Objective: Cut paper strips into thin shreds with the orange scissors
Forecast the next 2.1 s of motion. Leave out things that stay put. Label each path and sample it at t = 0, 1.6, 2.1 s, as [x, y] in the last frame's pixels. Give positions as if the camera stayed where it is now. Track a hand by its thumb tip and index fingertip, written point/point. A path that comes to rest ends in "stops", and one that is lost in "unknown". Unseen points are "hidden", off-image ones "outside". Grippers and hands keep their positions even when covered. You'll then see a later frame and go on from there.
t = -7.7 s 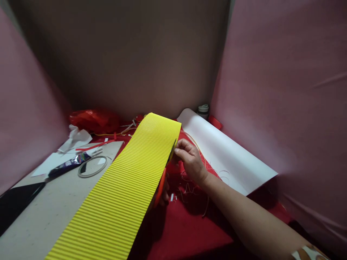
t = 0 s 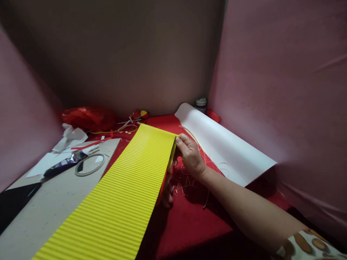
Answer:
yellow corrugated paper sheet: [127, 186] [125, 199] [125, 199]
right hand: [174, 139]/[177, 148] [190, 125]/[190, 131] [190, 124]/[190, 127]

